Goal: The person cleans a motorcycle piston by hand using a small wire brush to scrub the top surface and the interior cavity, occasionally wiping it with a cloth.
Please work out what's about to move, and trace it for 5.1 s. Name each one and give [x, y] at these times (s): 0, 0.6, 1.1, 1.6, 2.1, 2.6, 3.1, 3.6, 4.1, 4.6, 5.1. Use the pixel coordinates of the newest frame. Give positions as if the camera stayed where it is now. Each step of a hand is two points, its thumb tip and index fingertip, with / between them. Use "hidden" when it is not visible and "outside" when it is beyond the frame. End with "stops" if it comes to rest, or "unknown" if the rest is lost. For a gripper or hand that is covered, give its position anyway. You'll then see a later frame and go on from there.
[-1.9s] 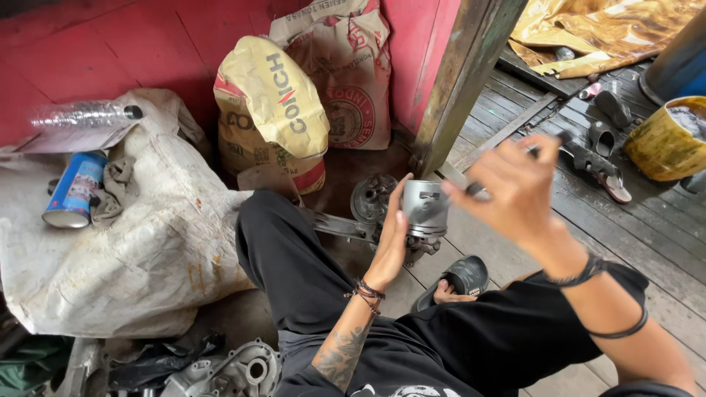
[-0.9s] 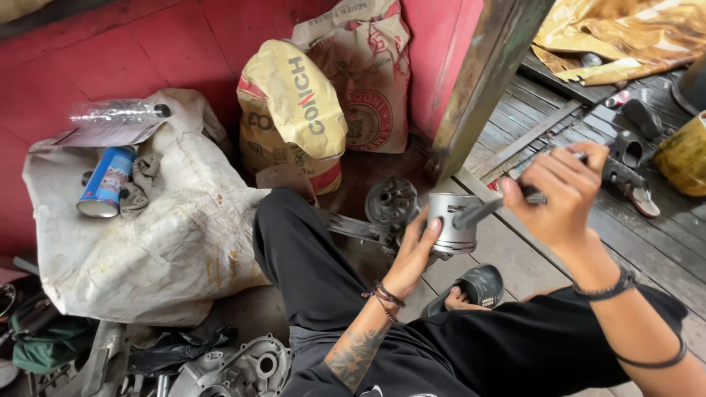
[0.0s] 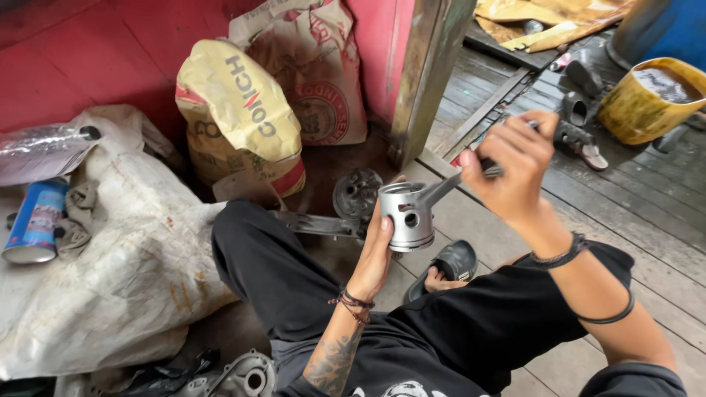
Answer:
silver motorcycle piston: [406, 217] [404, 211] [413, 218] [414, 216] [416, 221] [394, 216] [382, 211] [386, 211] [388, 215] stops
small black wire brush: [477, 170] [470, 171] [461, 174] [468, 174] [471, 177] [469, 181] [459, 191] [452, 207] [453, 220] [449, 220] [468, 184]
left hand: [389, 214]/[394, 180] [401, 222]/[386, 177] [419, 233]/[403, 184] [423, 235]/[403, 181] [424, 239]/[400, 182] [386, 237]/[384, 183] [379, 225]/[369, 185] [380, 222]/[362, 180] [374, 225]/[361, 194] [371, 237]/[383, 197] [370, 233]/[381, 194]
right hand: [460, 152]/[483, 167] [462, 147]/[483, 165] [451, 153]/[477, 176] [454, 160]/[473, 180] [452, 160]/[476, 176] [451, 166]/[477, 182] [439, 178]/[461, 190] [428, 193]/[455, 203] [429, 210]/[457, 220] [431, 215]/[458, 224] [454, 169]/[480, 184]

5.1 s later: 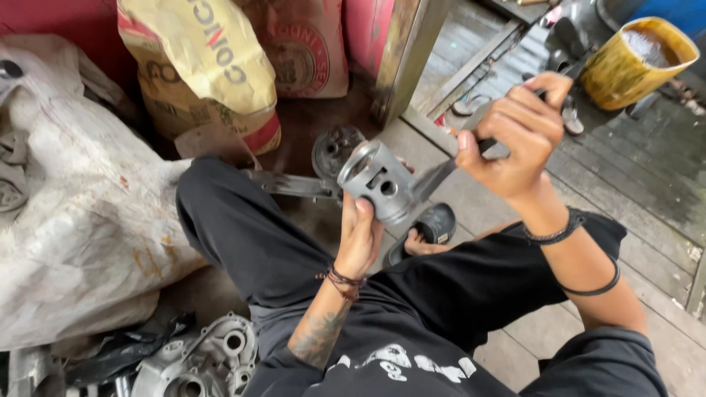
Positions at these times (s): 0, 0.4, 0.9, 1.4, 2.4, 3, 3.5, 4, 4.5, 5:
silver motorcycle piston: [377, 183] [383, 182] [381, 184] [387, 187] [399, 180] [401, 182] [405, 220] [397, 209] [397, 217] [402, 213]
small black wire brush: [477, 149] [456, 185] [484, 150] [541, 134] [528, 124] [531, 127] [473, 171] [467, 164] [460, 168] [472, 158]
left hand: [360, 201]/[371, 156] [364, 198]/[367, 146] [359, 203]/[369, 158] [345, 186]/[402, 158] [361, 180]/[399, 170] [372, 187]/[409, 181] [390, 200]/[419, 174] [391, 231]/[407, 160] [370, 253]/[415, 162] [432, 248]/[410, 167]
right hand: [465, 131]/[488, 149] [432, 177]/[457, 186] [475, 134]/[493, 150] [556, 98]/[564, 131] [529, 87]/[550, 129] [534, 91]/[551, 132] [460, 149]/[480, 167] [462, 146]/[468, 158] [474, 149]/[463, 164] [470, 132]/[496, 156]

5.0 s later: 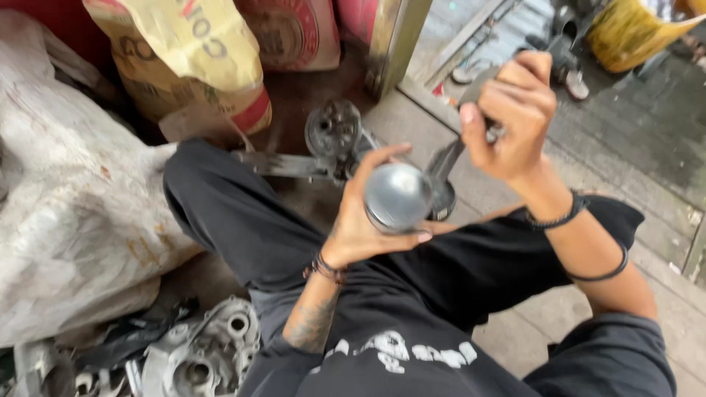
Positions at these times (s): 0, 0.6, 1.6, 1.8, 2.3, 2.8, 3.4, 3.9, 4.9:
silver motorcycle piston: [397, 198] [432, 210] [431, 213] [424, 214] [435, 232] [417, 207] [441, 211] [433, 206] [430, 209]
small black wire brush: [472, 137] [484, 165] [478, 161] [474, 166] [514, 146] [500, 165] [473, 162] [480, 169] [486, 150]
left hand: [430, 234]/[404, 148] [454, 222]/[443, 184] [442, 211]/[442, 186] [434, 208]/[440, 182] [458, 240]/[454, 195] [446, 231]/[426, 165] [446, 237]/[442, 182] [443, 230]/[440, 177] [455, 235]/[439, 178]
right hand: [470, 108]/[499, 133] [469, 138]/[479, 166] [455, 136]/[478, 152] [440, 175]/[466, 194] [491, 127]/[515, 153] [472, 145]/[498, 167] [447, 145]/[474, 160] [446, 154]/[475, 170] [463, 128]/[488, 149]

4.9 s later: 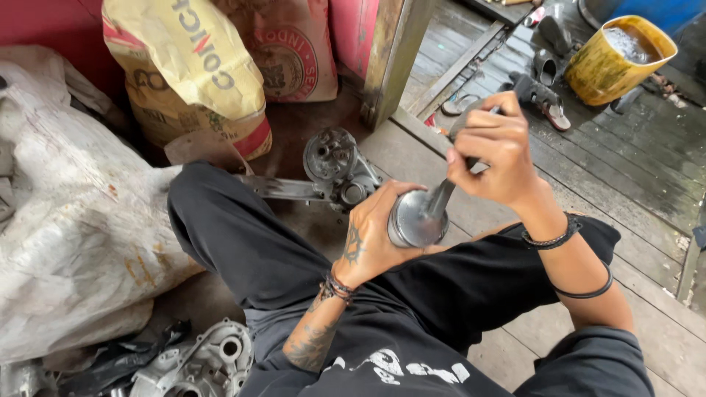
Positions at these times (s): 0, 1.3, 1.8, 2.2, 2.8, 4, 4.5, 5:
silver motorcycle piston: [417, 219] [412, 228] [407, 218] [410, 222] [424, 232] [418, 224] [421, 225] [416, 221]
small black wire brush: [466, 165] [467, 169] [470, 165] [472, 164] [473, 165] [467, 175] [465, 176] [460, 183]
left hand: [440, 244]/[424, 191] [438, 242]/[427, 198] [437, 237]/[404, 165] [440, 240]/[401, 162] [443, 243]/[416, 168] [437, 240]/[414, 167] [442, 241]/[421, 172] [434, 234]/[419, 169]
right hand: [443, 146]/[468, 165] [443, 151]/[470, 171] [443, 151]/[471, 173] [449, 145]/[476, 168] [453, 143]/[479, 168] [441, 154]/[469, 177] [441, 157]/[468, 180] [432, 175]/[460, 196]

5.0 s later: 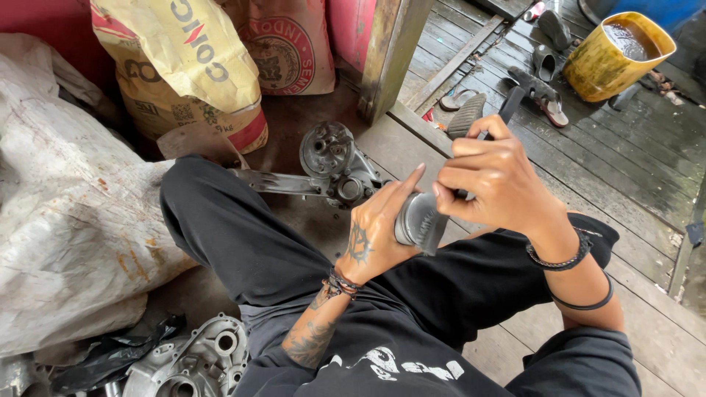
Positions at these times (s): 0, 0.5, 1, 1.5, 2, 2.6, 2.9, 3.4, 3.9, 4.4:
silver motorcycle piston: [418, 221] [414, 213] [405, 210] [400, 225] [394, 223] [394, 216] [385, 200] [368, 193] [371, 197] [369, 209]
small black wire brush: [463, 182] [468, 184] [485, 179] [531, 140] [467, 232] [459, 253] [488, 234] [457, 192] [417, 243] [417, 242]
left hand: [436, 233]/[422, 167] [415, 233]/[416, 162] [422, 226]/[409, 162] [438, 242]/[410, 182] [434, 247]/[400, 178] [425, 220]/[397, 172] [419, 235]/[386, 153] [334, 167]/[383, 154] [367, 178]/[376, 159] [376, 187]/[388, 170]
right hand: [436, 174]/[463, 196] [441, 176]/[465, 201] [460, 158]/[471, 178] [514, 129]/[514, 154] [430, 279]/[403, 200] [419, 316]/[383, 247] [486, 261]/[426, 213] [450, 197]/[438, 177] [406, 241]/[397, 236] [410, 235]/[394, 229]

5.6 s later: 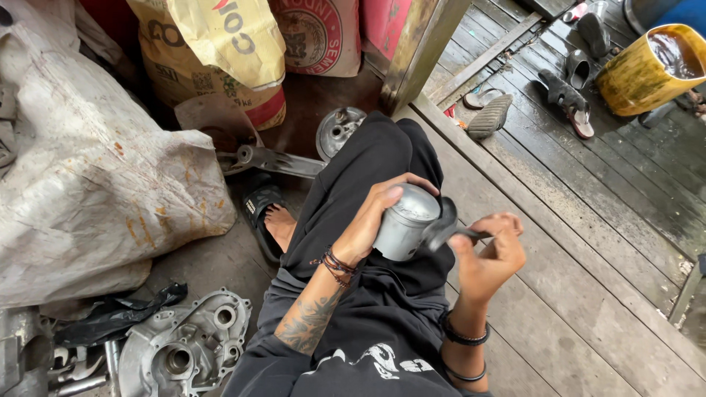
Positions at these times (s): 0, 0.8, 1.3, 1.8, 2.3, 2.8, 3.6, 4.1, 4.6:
small black wire brush: [472, 234] [471, 233] [456, 246] [486, 229] [447, 247] [471, 233] [474, 234] [456, 243] [465, 241]
left hand: [403, 191]/[435, 196] [408, 192]/[445, 192] [397, 192]/[438, 189] [401, 198]/[438, 191] [388, 188]/[437, 184] [374, 201]/[409, 163] [368, 208]/[413, 169] [384, 245]/[418, 165] [375, 211]/[419, 158]
right hand: [446, 237]/[467, 231] [450, 246]/[464, 232] [430, 255]/[445, 243] [460, 234]/[477, 229] [422, 255]/[441, 243] [444, 232]/[461, 231] [452, 234]/[466, 232] [431, 244]/[453, 239] [442, 242]/[460, 237]

